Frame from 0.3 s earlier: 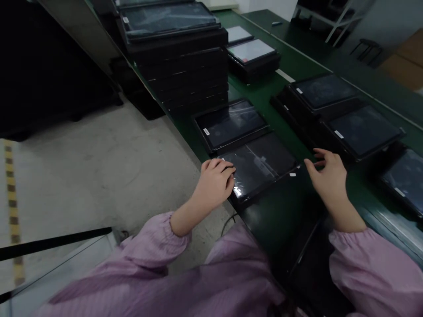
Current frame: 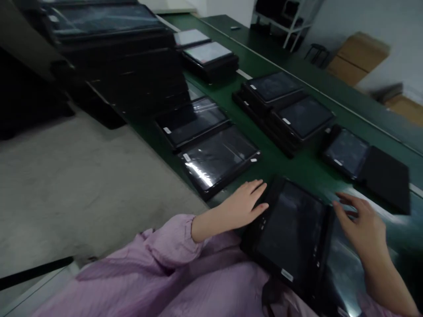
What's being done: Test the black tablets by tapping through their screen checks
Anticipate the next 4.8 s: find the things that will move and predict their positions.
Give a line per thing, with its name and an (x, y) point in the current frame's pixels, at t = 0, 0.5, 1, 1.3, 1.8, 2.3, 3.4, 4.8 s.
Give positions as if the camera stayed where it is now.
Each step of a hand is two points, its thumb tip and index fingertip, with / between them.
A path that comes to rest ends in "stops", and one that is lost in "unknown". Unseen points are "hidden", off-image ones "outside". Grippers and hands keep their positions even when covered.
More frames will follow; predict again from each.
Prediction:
black tray with two tablets: (324, 248) (310, 224) (301, 214) (304, 212) (313, 212) (324, 216) (334, 212) (334, 212)
left hand: (264, 205)/(265, 185) (279, 188)/(274, 168) (316, 180)/(308, 169) (313, 182)/(307, 170) (303, 158)/(298, 153) (289, 177)/(281, 165) (301, 165)/(300, 164) (298, 184)/(291, 171)
right hand: (332, 200)/(333, 195) (362, 255)/(360, 242) (359, 221)/(356, 217) (358, 224)/(359, 221) (366, 227)/(362, 222) (388, 235)/(379, 234) (392, 258)/(372, 255) (364, 265)/(355, 257)

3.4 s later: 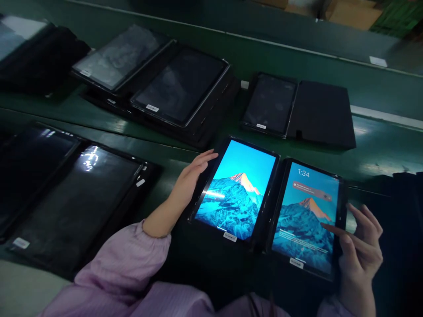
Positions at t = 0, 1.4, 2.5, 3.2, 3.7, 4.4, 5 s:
left hand: (207, 162)/(218, 155) (208, 192)/(207, 171) (207, 207)/(206, 172) (205, 209)/(207, 173) (205, 206)/(207, 173) (194, 173)/(197, 170) (196, 170)/(199, 167)
right hand: (336, 228)/(320, 226) (311, 247)/(301, 240) (289, 245)/(279, 243) (295, 250)/(286, 246) (294, 246)/(284, 241) (323, 203)/(318, 199) (337, 207)/(330, 200)

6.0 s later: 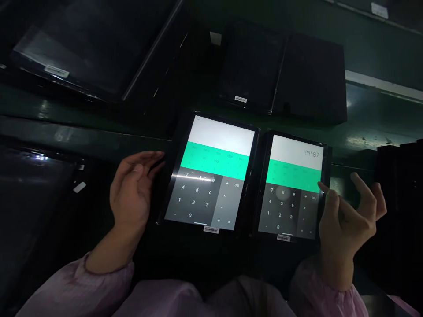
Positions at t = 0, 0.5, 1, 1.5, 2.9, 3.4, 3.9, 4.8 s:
left hand: (146, 165)/(147, 157) (150, 164)/(150, 155) (170, 177)/(175, 156) (166, 182)/(177, 162) (186, 180)/(188, 158) (182, 178)/(187, 157) (167, 169)/(175, 153) (181, 144)/(186, 130)
right hand: (327, 191)/(320, 184) (320, 188)/(311, 181) (295, 195)/(284, 183) (245, 186)/(240, 175) (244, 186)/(238, 175) (324, 179)/(319, 165) (325, 210)/(332, 189) (364, 206)/(348, 191)

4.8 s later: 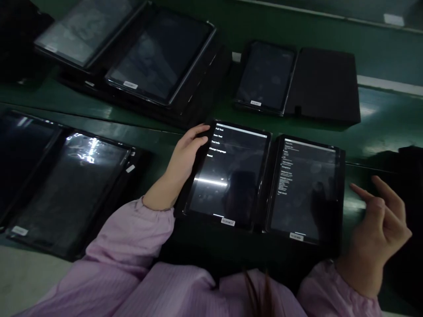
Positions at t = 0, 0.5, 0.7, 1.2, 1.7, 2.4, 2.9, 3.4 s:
left hand: (206, 137)/(209, 127) (206, 142)/(210, 129) (207, 143)/(210, 130) (205, 145)/(212, 131) (219, 152)/(211, 128) (216, 135)/(214, 116) (205, 134)/(209, 120) (207, 140)/(208, 125)
right hand: (376, 196)/(359, 183) (346, 195)/(336, 182) (326, 195)/(311, 183) (278, 199)/(270, 192) (330, 188)/(320, 169) (323, 172)/(319, 157) (325, 174)/(315, 173) (313, 179)/(307, 166)

